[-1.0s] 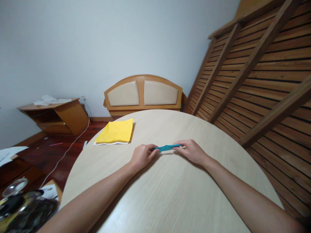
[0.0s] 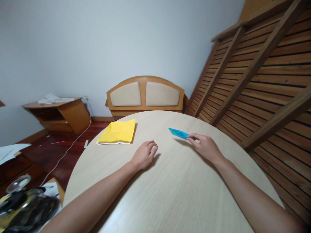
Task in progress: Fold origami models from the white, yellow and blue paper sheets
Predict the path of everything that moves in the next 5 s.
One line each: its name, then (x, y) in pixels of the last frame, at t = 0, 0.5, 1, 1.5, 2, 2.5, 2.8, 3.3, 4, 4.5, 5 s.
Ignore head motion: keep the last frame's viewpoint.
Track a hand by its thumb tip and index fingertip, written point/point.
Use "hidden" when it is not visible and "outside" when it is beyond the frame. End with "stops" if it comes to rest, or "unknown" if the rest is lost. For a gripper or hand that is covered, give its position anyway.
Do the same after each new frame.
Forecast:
blue paper boat: (180, 134) (206, 129) (208, 132) (205, 132) (210, 130) stops
yellow paper sheet: (119, 131) (119, 131) (119, 131) (119, 131) (119, 131) (119, 131) (118, 131) (121, 128) (154, 156) (167, 161) (170, 161)
left hand: (157, 148)/(158, 147) (159, 154)/(158, 148) (159, 154)/(159, 148) (159, 154)/(158, 148) (159, 154)/(158, 147) (144, 141)/(143, 135) (131, 139)/(130, 135) (131, 133)/(130, 132) (154, 149)/(152, 147) (163, 160)/(162, 147) (163, 159)/(163, 147)
right hand: (188, 139)/(186, 139) (213, 134)/(211, 132) (210, 136)/(212, 132) (211, 139)/(210, 136) (211, 137)/(210, 133) (180, 145)/(180, 138) (174, 154)/(171, 145) (174, 153)/(172, 145) (176, 147)/(173, 143) (167, 157)/(167, 146) (163, 158)/(161, 147)

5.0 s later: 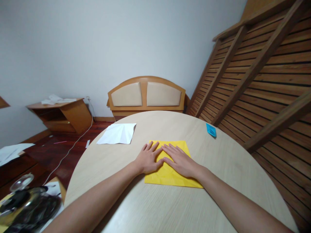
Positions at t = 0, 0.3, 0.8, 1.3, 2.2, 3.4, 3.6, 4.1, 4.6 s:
yellow paper sheet: (170, 162) (169, 160) (162, 149) (167, 151) (169, 143) (168, 152) (169, 151) (168, 152) (171, 148)
left hand: (164, 159)/(163, 147) (156, 151)/(156, 140) (156, 150)/(155, 143) (163, 168)/(167, 155) (155, 144)/(155, 148) (164, 164)/(168, 153) (165, 169)/(169, 154) (164, 167)/(168, 156) (164, 158)/(167, 158)
right hand: (164, 158)/(162, 147) (174, 151)/(173, 143) (163, 167)/(160, 152) (178, 171)/(174, 149) (185, 152)/(180, 147) (171, 156)/(169, 145) (178, 150)/(177, 140) (174, 151)/(172, 143) (168, 161)/(163, 151)

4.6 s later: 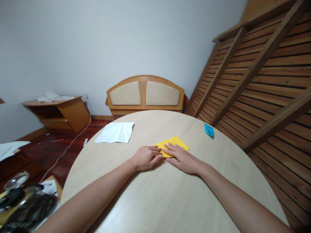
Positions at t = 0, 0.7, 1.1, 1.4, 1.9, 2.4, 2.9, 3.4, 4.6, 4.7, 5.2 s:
yellow paper sheet: (169, 147) (167, 143) (169, 140) (169, 144) (168, 157) (165, 161) (166, 166) (166, 158) (170, 160) (170, 160) (168, 169)
left hand: (162, 157)/(165, 157) (158, 148)/(157, 141) (163, 148)/(162, 142) (161, 145)/(159, 148) (157, 147)/(162, 146) (159, 146)/(161, 144) (164, 150)/(162, 152) (161, 144)/(160, 146) (163, 150)/(162, 152) (162, 150)/(161, 152) (163, 151)/(162, 155)
right hand: (166, 160)/(161, 150) (177, 145)/(171, 145) (175, 140)/(167, 138) (174, 141)/(168, 142) (175, 149)/(168, 147) (168, 150)/(166, 147) (165, 151)/(164, 152) (167, 147)/(167, 141) (170, 146)/(174, 153) (170, 146)/(176, 155) (168, 154)/(173, 161)

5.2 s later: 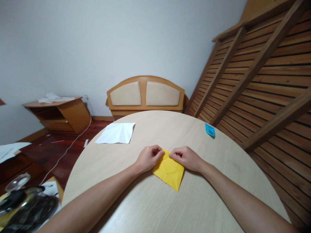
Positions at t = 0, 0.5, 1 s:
yellow paper sheet: (170, 170) (171, 159) (167, 154)
left hand: (164, 151)/(163, 155) (162, 148)/(162, 145) (158, 144)/(156, 145)
right hand: (169, 155)/(174, 161) (174, 144)/(174, 147) (173, 147)/(170, 141)

